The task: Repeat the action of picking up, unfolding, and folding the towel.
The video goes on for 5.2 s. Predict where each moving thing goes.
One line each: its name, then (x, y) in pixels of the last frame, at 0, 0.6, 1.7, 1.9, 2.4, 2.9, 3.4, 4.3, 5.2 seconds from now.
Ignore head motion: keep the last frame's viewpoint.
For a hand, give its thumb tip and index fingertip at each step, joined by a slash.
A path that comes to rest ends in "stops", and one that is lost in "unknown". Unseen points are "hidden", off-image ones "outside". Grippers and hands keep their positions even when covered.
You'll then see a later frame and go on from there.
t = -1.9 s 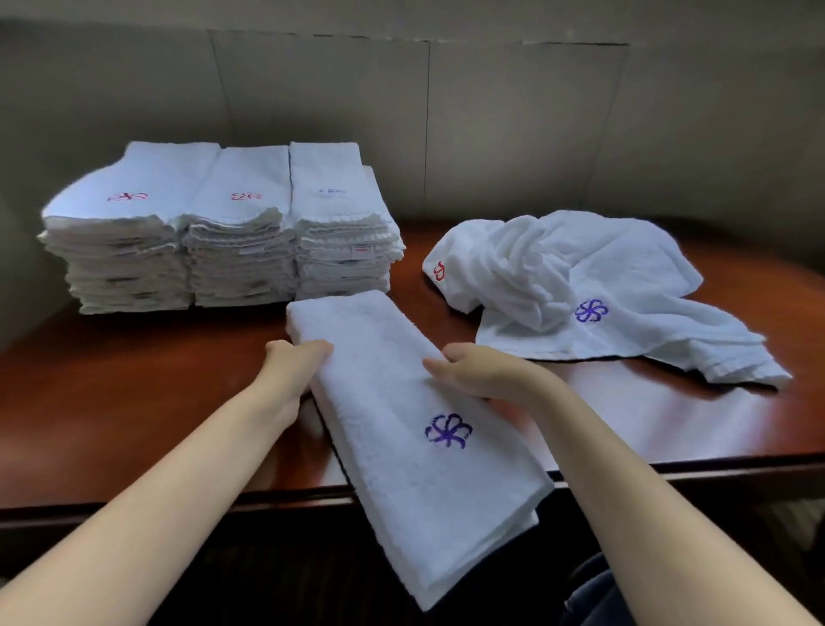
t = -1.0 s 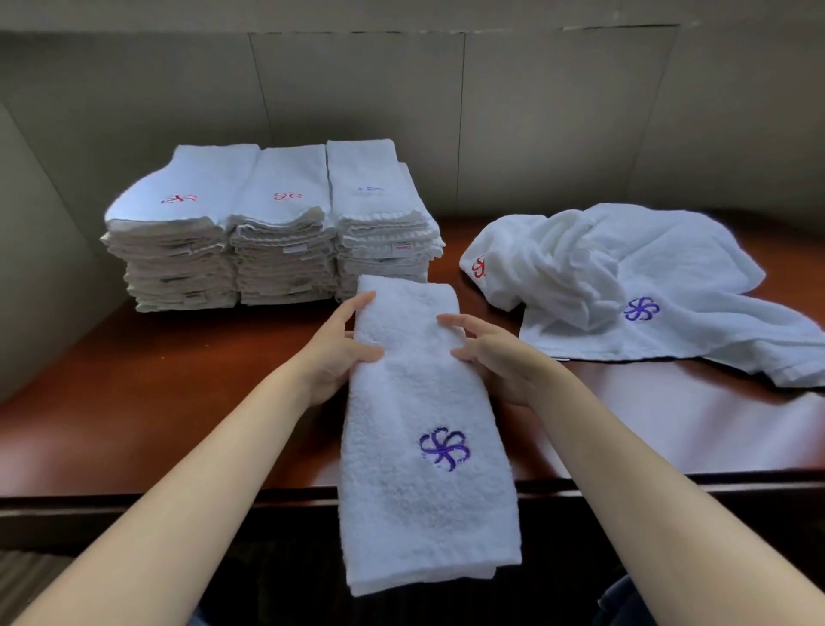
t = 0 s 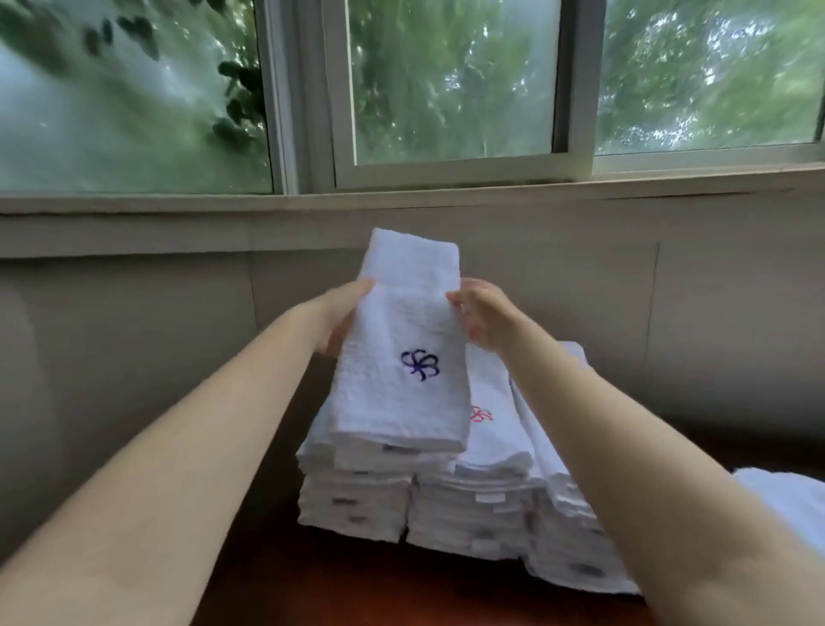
white towel with purple flower emblem: (406, 336) (387, 363) (388, 375) stops
left hand: (381, 289)/(378, 312) (367, 364)/(341, 339) (346, 429)/(370, 376) (352, 460)/(363, 394) (351, 453)/(354, 400) (501, 576)/(506, 540) outside outside outside
right hand: (445, 303)/(438, 291) (414, 355)/(425, 340) (407, 372)/(422, 356) (382, 384)/(397, 377) (392, 462)/(362, 437) outside outside outside outside

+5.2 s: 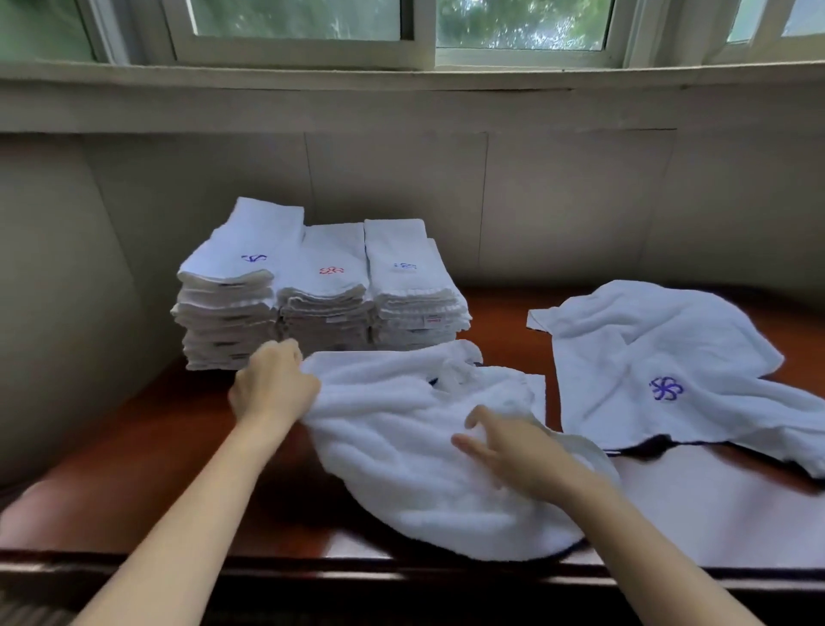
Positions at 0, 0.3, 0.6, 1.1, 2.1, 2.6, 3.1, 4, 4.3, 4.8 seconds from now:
white towel with red flower emblem: (445, 452) (448, 466) (481, 477) (473, 478) (498, 441) (416, 166) (318, 404) (384, 281) (387, 506) (368, 496)
left hand: (292, 379)/(296, 376) (310, 446)/(332, 414) (369, 472)/(369, 444) (345, 428)/(365, 414) (277, 297)/(293, 289) outside (315, 230)/(309, 252) (185, 251)/(172, 248) (301, 462)/(287, 439) (298, 413)/(289, 390)
right hand: (450, 440)/(462, 438) (454, 448)/(455, 420) (449, 438)/(423, 405) (471, 432)/(469, 430) (530, 379)/(526, 371) (606, 132)/(620, 132) (363, 418)/(354, 388) (611, 183)/(598, 200) (495, 440)/(492, 450) (492, 427)/(506, 429)

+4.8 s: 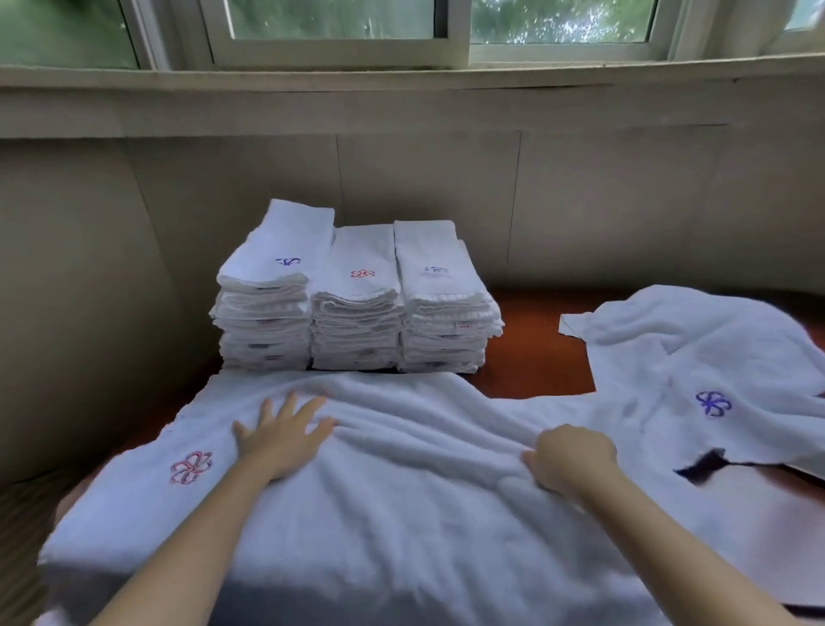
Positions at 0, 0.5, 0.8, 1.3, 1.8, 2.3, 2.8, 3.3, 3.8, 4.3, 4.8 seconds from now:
white towel with red flower emblem: (400, 503) (388, 458) (363, 427) (335, 399) (335, 399) (376, 464) (370, 477) (388, 471) (391, 441) (397, 501) (401, 504)
left hand: (330, 418)/(320, 393) (296, 374)/(255, 361) (289, 360)/(236, 353) (191, 278)/(163, 269) (222, 262)/(215, 258) (257, 424)/(247, 406) (284, 395)/(286, 404) (230, 416)/(242, 403) (195, 340)/(202, 334) (157, 450)/(93, 425) (142, 443)/(146, 429)
right hand: (525, 439)/(540, 440) (498, 386)/(495, 362) (343, 369)/(351, 360) (329, 268)/(326, 257) (312, 278)/(319, 289) (455, 434)/(445, 409) (471, 405)/(489, 428) (541, 393)/(521, 369) (582, 308)/(574, 300) (596, 428)/(593, 419) (386, 437)/(376, 441)

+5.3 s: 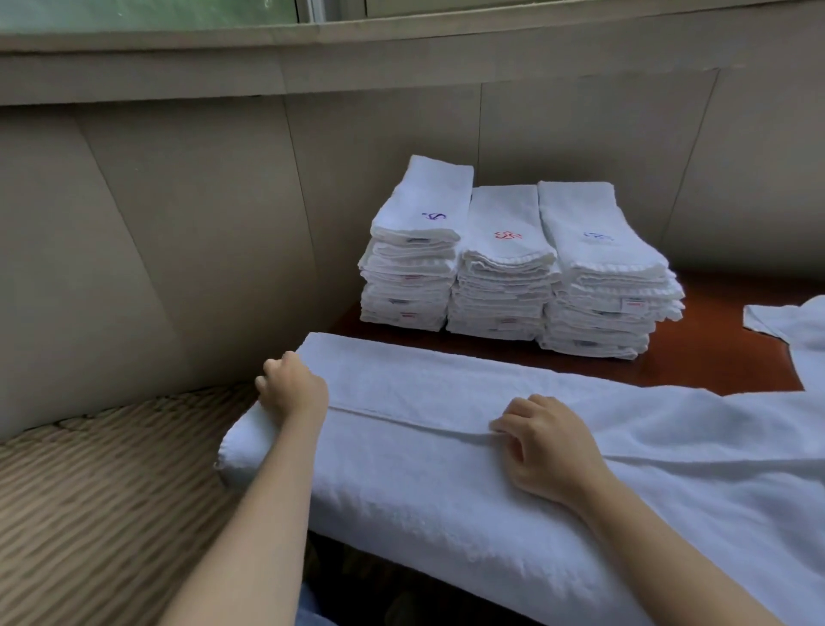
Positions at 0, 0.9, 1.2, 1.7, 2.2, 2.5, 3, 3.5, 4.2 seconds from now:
white towel with red flower emblem: (541, 471) (560, 483) (619, 478) (699, 503) (660, 508) (648, 510) (618, 472) (631, 489) (623, 432)
left hand: (296, 383)/(293, 368) (784, 475)/(781, 424) (805, 445)/(814, 428) outside (667, 429)/(622, 387) (664, 440)/(614, 386) (647, 391)/(616, 356) (498, 481)/(508, 426) (278, 370)/(301, 369)
right hand: (519, 446)/(498, 439) outside outside outside outside (793, 463)/(824, 446) (755, 423)/(762, 398) (656, 473)/(644, 455) (667, 401)/(674, 411)

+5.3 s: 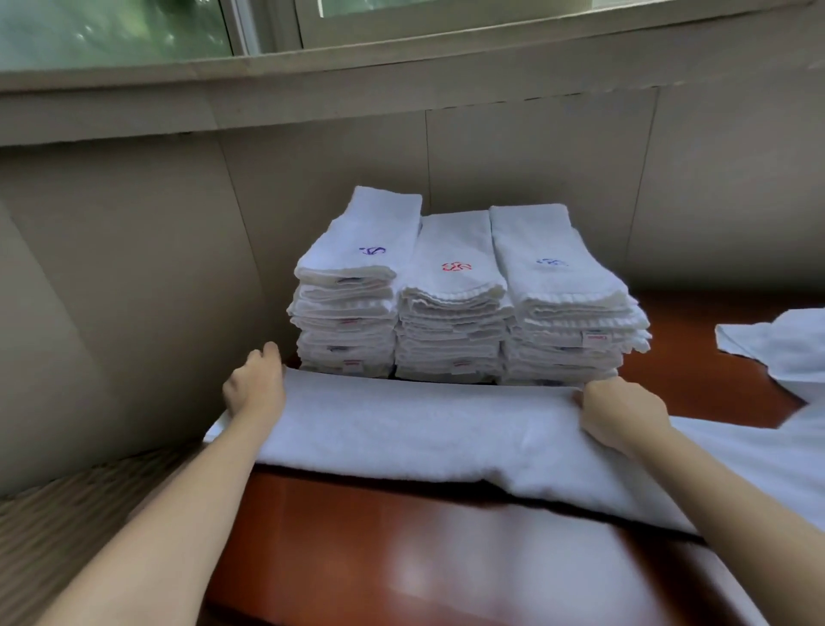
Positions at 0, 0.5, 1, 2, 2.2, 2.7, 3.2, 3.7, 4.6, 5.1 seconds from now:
white towel with red flower emblem: (516, 439) (530, 446) (510, 493) (523, 497) (547, 504) (561, 506) (592, 533) (633, 520) (820, 590) (807, 584)
left hand: (271, 365)/(267, 359) (422, 397)/(414, 397) (550, 483)/(533, 433) (664, 556)/(658, 492) (537, 498)/(538, 451) (266, 425)/(232, 427) (416, 397)/(406, 341) (500, 513)/(523, 422) (585, 584)/(631, 498) (623, 566)/(586, 512)
right hand: (591, 392)/(587, 402) (595, 399)/(637, 401) outside/(770, 546) (693, 511)/(691, 459) (659, 506)/(669, 467) (458, 502)/(469, 442) (576, 374)/(532, 398) (663, 493)/(641, 471) outside outside

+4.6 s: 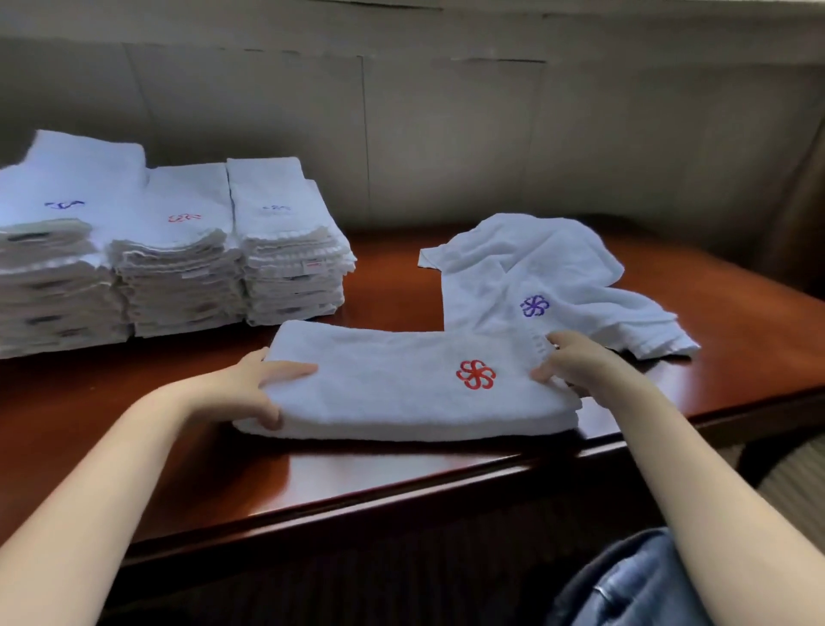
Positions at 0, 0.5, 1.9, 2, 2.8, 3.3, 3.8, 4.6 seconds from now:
white towel with red flower emblem: (415, 381) (413, 381) (324, 435) (322, 433) (184, 173) (194, 192) (177, 190) (163, 171)
left hand: (285, 429)/(325, 368) (300, 405)/(298, 388) (287, 384)/(291, 335) (268, 392)/(284, 333) (140, 144)/(137, 152) (144, 175)/(149, 165) (191, 209)/(161, 196) (310, 309)/(309, 290)
right hand: (537, 380)/(523, 359) (509, 365)/(490, 306) (353, 343)/(338, 329) (359, 352)/(338, 327) (229, 132)/(242, 126) (232, 172)/(216, 139) (194, 200)/(209, 203) (421, 315)/(409, 309)

